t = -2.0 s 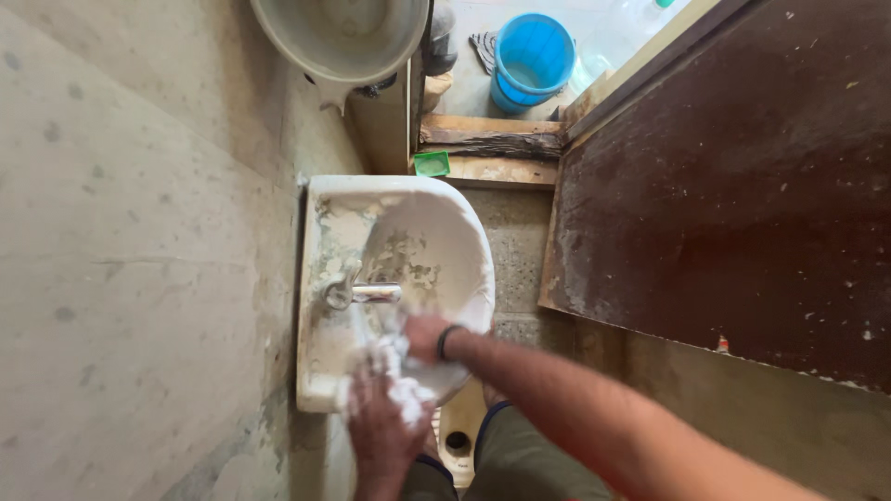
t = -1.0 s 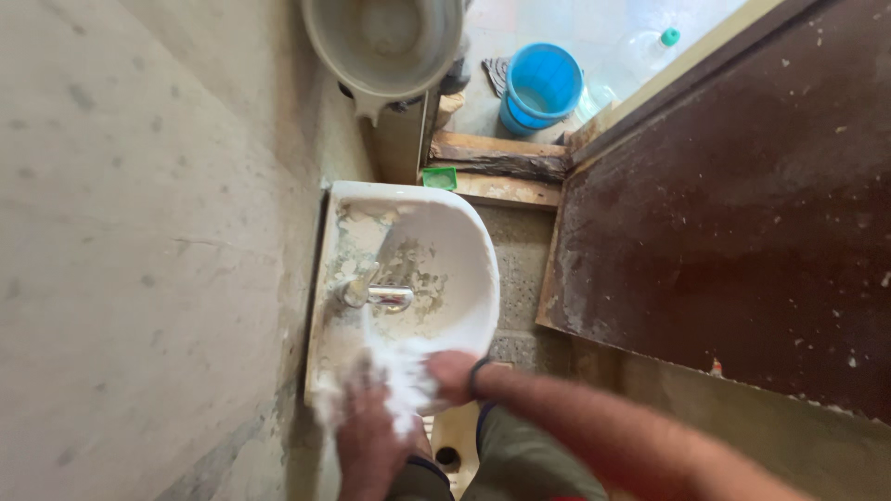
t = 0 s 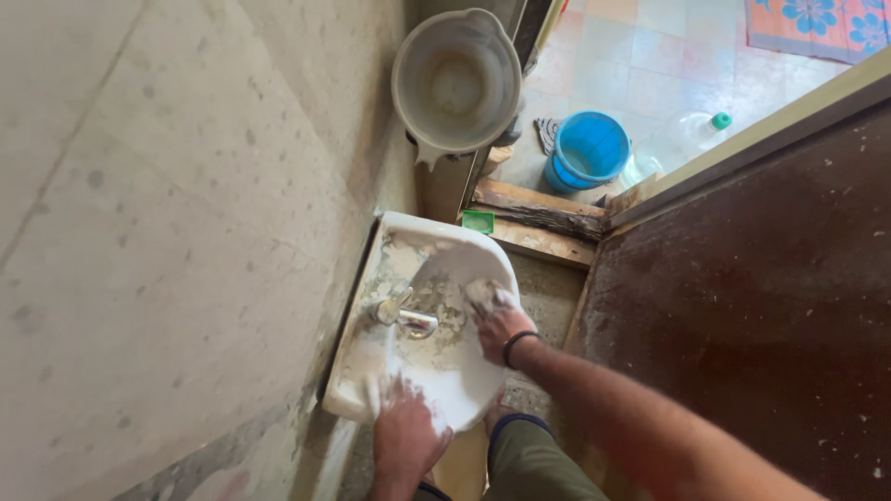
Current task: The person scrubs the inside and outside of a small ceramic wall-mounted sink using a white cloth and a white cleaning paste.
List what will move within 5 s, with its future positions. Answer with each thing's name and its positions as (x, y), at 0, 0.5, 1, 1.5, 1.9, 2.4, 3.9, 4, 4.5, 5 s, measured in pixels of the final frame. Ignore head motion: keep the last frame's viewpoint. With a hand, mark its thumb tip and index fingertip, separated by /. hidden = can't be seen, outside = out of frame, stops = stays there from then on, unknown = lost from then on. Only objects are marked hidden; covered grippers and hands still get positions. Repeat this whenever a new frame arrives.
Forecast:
left hand: (446, 428)/(430, 403) (479, 444)/(452, 412) (439, 364)/(471, 353) (441, 352)/(478, 326) (434, 341)/(467, 315) (433, 374)/(437, 367) (439, 438)/(424, 385) (448, 447)/(435, 400) (440, 411)/(430, 381) (411, 396)/(396, 347)
right hand: (489, 351)/(489, 337) (497, 337)/(497, 331) (471, 376)/(469, 359) (467, 362)/(456, 350) (468, 422)/(451, 394) (462, 407)/(456, 388) (507, 324)/(497, 303) (494, 293)/(480, 269) (520, 311)/(517, 309) (434, 260)/(436, 209)

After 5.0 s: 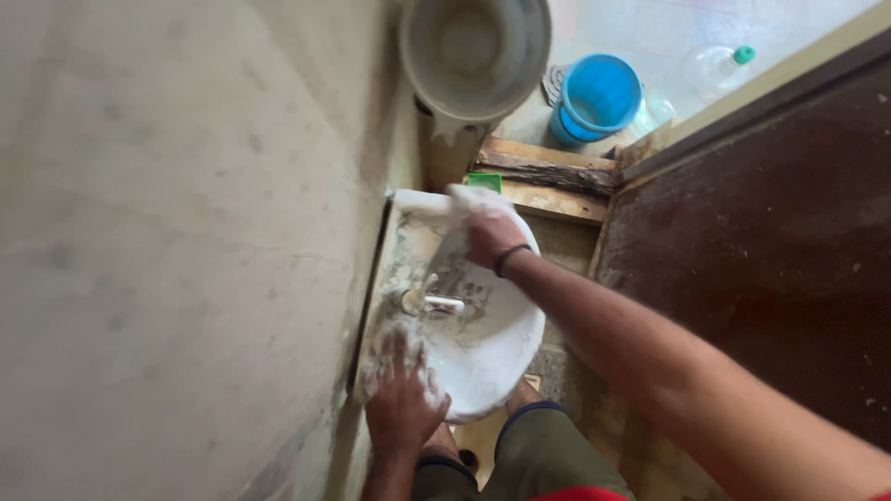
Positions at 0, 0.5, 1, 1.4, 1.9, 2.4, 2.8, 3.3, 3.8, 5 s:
left hand: (441, 392)/(422, 341) (438, 377)/(427, 339) (490, 426)/(465, 378) (505, 402)/(497, 386) (471, 439)/(449, 380) (472, 432)/(456, 401) (539, 412)/(510, 370) (507, 425)/(484, 380) (440, 398)/(425, 392) (400, 405)/(391, 378)
right hand: (456, 247)/(456, 190) (485, 234)/(486, 211) (521, 307)/(539, 297) (473, 265)/(461, 236) (508, 408)/(493, 397) (499, 409)/(488, 401) (529, 237)/(517, 241) (544, 318)/(514, 311) (520, 318)/(532, 309) (454, 402)/(445, 395)

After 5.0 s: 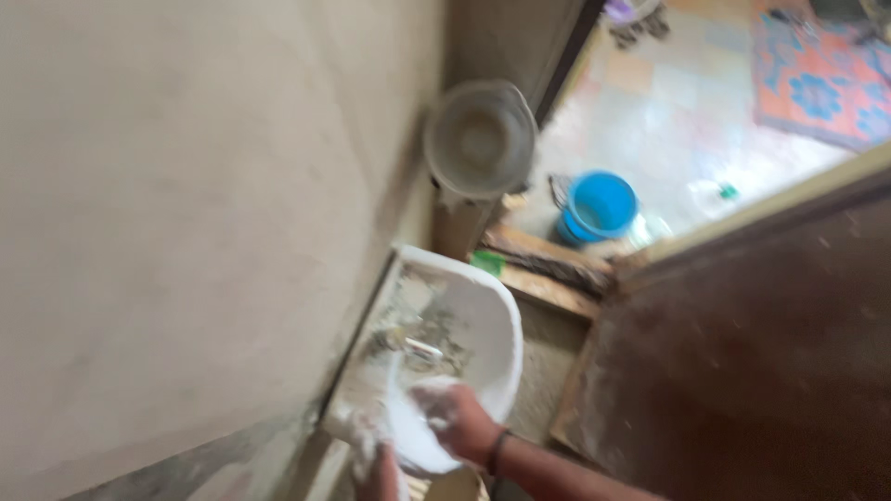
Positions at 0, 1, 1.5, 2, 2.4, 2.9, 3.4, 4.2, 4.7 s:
small dark foam-covered scrub pad: (434, 412) hidden hidden hidden hidden hidden hidden (466, 320) hidden
left hand: (386, 414)/(382, 391) (416, 308)/(413, 304) (419, 309)/(421, 306) (422, 314)/(423, 313) (428, 309)/(434, 308) (394, 329)/(407, 316) (373, 306)/(411, 302) (426, 322)/(412, 313) (436, 313)/(414, 316)
right hand: (436, 417)/(428, 410) (430, 386)/(424, 345) (412, 357)/(423, 348) (412, 372)/(428, 343) (425, 369)/(428, 359) (406, 370)/(405, 325) (396, 375)/(395, 323) (466, 332)/(459, 322) (415, 351)/(425, 346)

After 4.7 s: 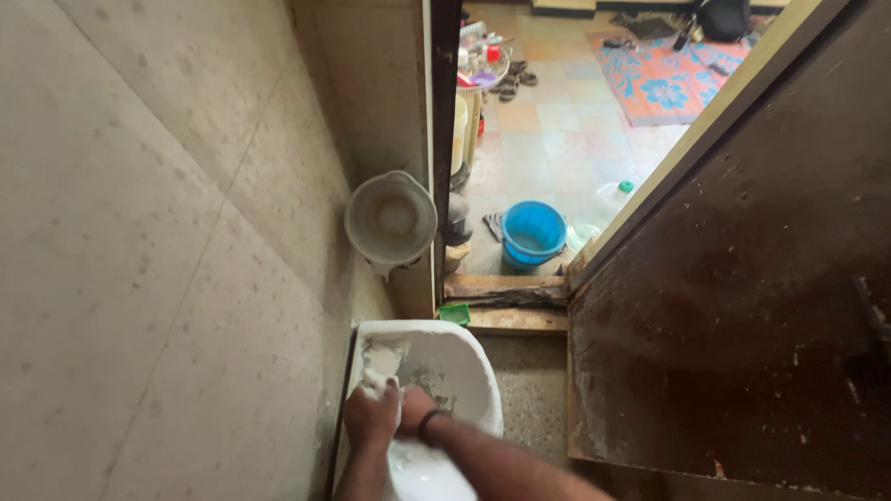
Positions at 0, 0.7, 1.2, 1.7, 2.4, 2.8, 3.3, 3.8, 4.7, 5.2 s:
small dark foam-covered scrub pad: hidden hidden hidden (405, 399) (404, 419) (400, 411) (408, 398) (403, 405) stops
left hand: (392, 381)/(374, 392) (378, 390)/(384, 387) (373, 397)/(369, 395) (383, 367)/(375, 377) (378, 373)/(370, 381) (376, 374)/(367, 383) (373, 372)/(369, 378) stops
right hand: (383, 424)/(392, 416) (399, 444)/(394, 413) (377, 439)/(380, 427) (401, 424)/(400, 413) (395, 422)/(389, 423) (394, 430)/(394, 424) (400, 417)/(405, 407) (401, 435)/(402, 420) (383, 425)/(384, 406) (394, 428)/(391, 414)

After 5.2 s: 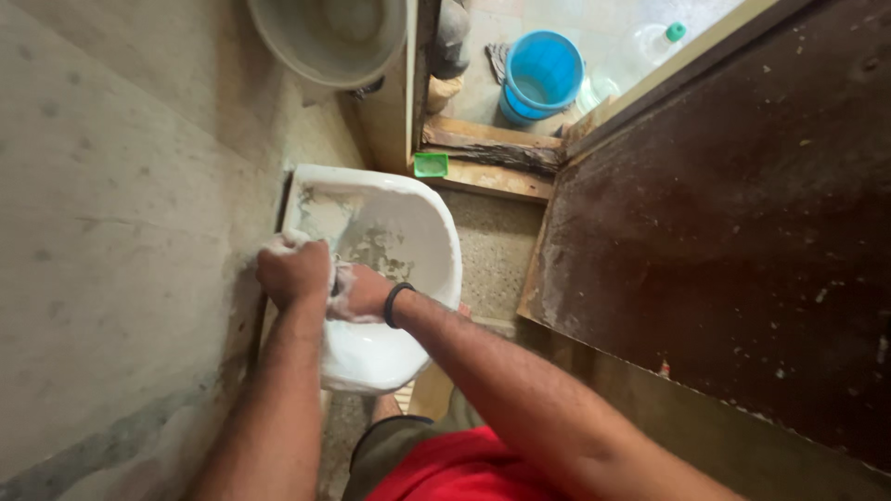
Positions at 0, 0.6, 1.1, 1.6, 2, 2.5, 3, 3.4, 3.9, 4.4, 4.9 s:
small dark foam-covered scrub pad: (338, 284) (345, 290) (339, 292) (363, 334) (372, 350) (336, 301) (347, 312) (340, 302) (342, 275) (342, 269) (353, 277)
left hand: (311, 241)/(305, 244) (307, 238)/(300, 243) (312, 241)/(306, 247) (311, 233)/(299, 242) (300, 219)/(271, 234) (300, 222)/(281, 231) (300, 237)/(292, 243) (302, 234)/(290, 242) (306, 229)/(299, 233) stops
right hand: (331, 308)/(332, 289) (339, 323)/(330, 269) (336, 315)/(326, 289) (365, 340)/(350, 297) (363, 308)/(356, 284) (338, 316)/(333, 288) (355, 329)/(336, 299) (347, 303)/(335, 283) (333, 284)/(319, 268) (363, 280)/(334, 252) (369, 267)/(349, 247)

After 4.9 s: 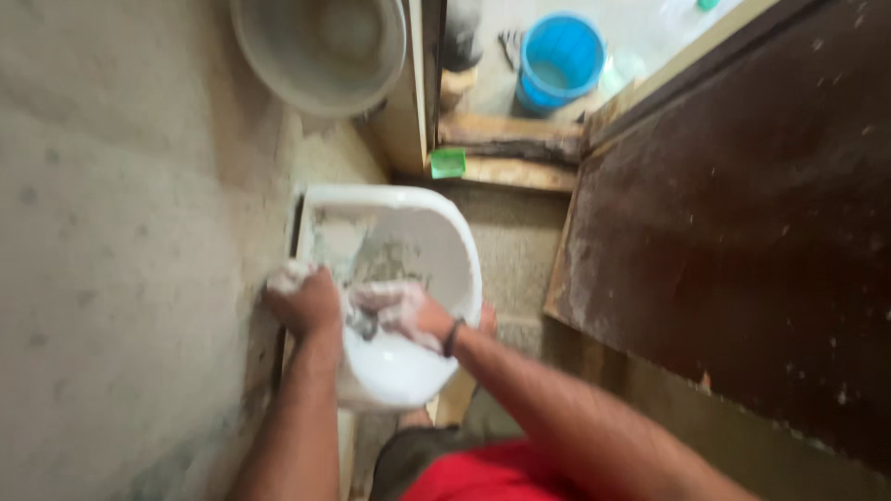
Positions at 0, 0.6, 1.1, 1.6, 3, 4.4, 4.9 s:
right hand: (378, 310)/(356, 290) (360, 300)/(361, 311) (377, 296)/(355, 295) (376, 298)/(356, 289) (382, 317)/(355, 302) (354, 315)/(351, 315) (397, 309)/(373, 316)

